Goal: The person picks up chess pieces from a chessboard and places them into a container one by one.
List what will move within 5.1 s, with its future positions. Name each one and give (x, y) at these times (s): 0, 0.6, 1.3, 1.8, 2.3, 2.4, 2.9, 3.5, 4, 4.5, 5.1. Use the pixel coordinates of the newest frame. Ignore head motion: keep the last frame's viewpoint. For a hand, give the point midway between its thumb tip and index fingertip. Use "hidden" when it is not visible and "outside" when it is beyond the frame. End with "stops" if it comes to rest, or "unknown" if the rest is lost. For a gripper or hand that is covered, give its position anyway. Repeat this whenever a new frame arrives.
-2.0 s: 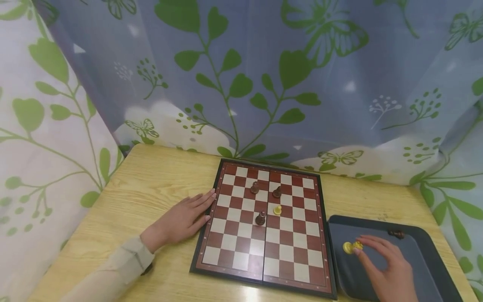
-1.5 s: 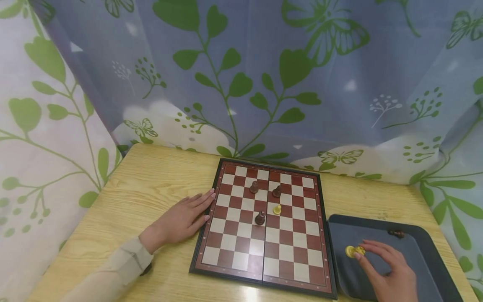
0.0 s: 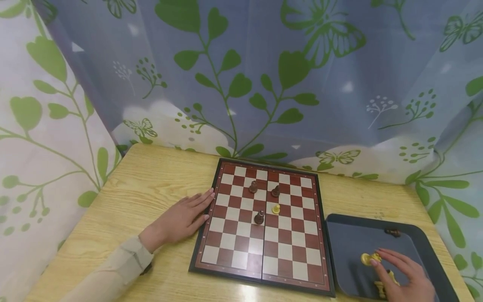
cream chess rook: (370, 259) (381, 266) (397, 277) (391, 275) stops
tall dark brown chess piece: (259, 217) (259, 217) (259, 217) (259, 217) (259, 217) (259, 217) (259, 217) (259, 217) (259, 217) (260, 217) (301, 230)
right hand: (369, 249) (380, 254) (394, 264) (396, 266) (371, 257) (364, 255) (300, 235) (263, 217) (257, 213) (260, 211) (300, 222)

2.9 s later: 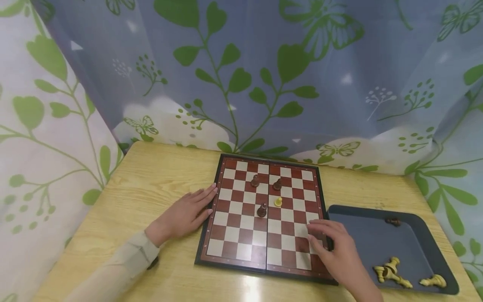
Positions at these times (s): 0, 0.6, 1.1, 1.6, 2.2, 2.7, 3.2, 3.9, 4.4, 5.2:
tall dark brown chess piece: (262, 211) (262, 211) (262, 211) (263, 210) (304, 222) (356, 245) (382, 261) (402, 268) (410, 269) (406, 272)
right hand: (302, 227) (266, 211) (259, 207) (263, 205) (302, 214) (350, 235) (379, 247) (402, 254) (411, 255) (412, 256)

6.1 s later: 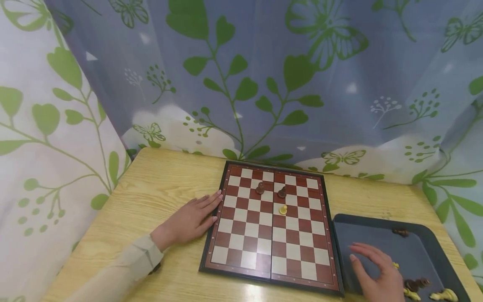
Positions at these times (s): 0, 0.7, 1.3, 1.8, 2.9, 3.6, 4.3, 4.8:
cream chess pawn: (283, 210) (283, 210) (283, 210) (283, 210) (301, 222) (313, 230) (332, 244) (347, 252)
right hand: (345, 246) (308, 243) (291, 215) (280, 207) (295, 220) (309, 226) (327, 236) (340, 244)

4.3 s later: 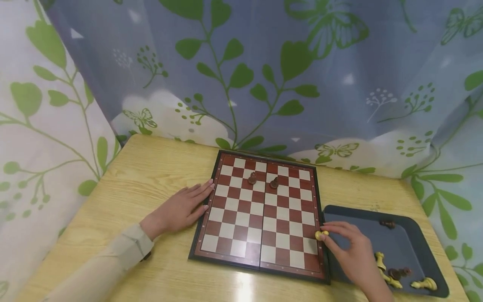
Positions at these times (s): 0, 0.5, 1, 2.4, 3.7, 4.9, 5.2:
cream chess pawn: (321, 235) (335, 244) (355, 253) (396, 270) hidden hidden hidden
right hand: (316, 228) (329, 236) (349, 243) (390, 257) (340, 228) (271, 178) (279, 177)

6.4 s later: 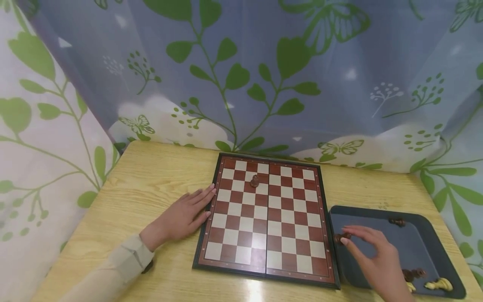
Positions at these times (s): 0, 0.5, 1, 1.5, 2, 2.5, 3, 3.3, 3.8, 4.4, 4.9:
dark brown chess bishop: (342, 238) (360, 254) (379, 266) (384, 269) (393, 271) (407, 275) (412, 278) (411, 278) (408, 274) stops
right hand: (337, 229) (355, 242) (374, 253) (383, 253) (387, 255) (405, 257) (414, 260) (415, 259) (413, 257) (369, 247) (307, 230)

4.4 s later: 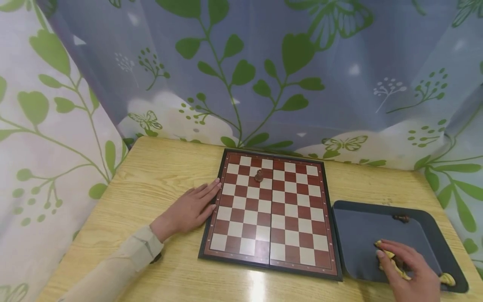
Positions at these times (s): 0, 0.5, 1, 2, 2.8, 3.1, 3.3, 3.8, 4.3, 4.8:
small brown chess piece: (259, 176) (259, 176) (259, 176) (259, 170) (318, 215) (342, 233) (357, 248) (389, 261) (400, 263) (409, 260)
right hand: (371, 241) (310, 224) (276, 188) (256, 170) (312, 208) (337, 226) (352, 236) (383, 250) (395, 253) (406, 251)

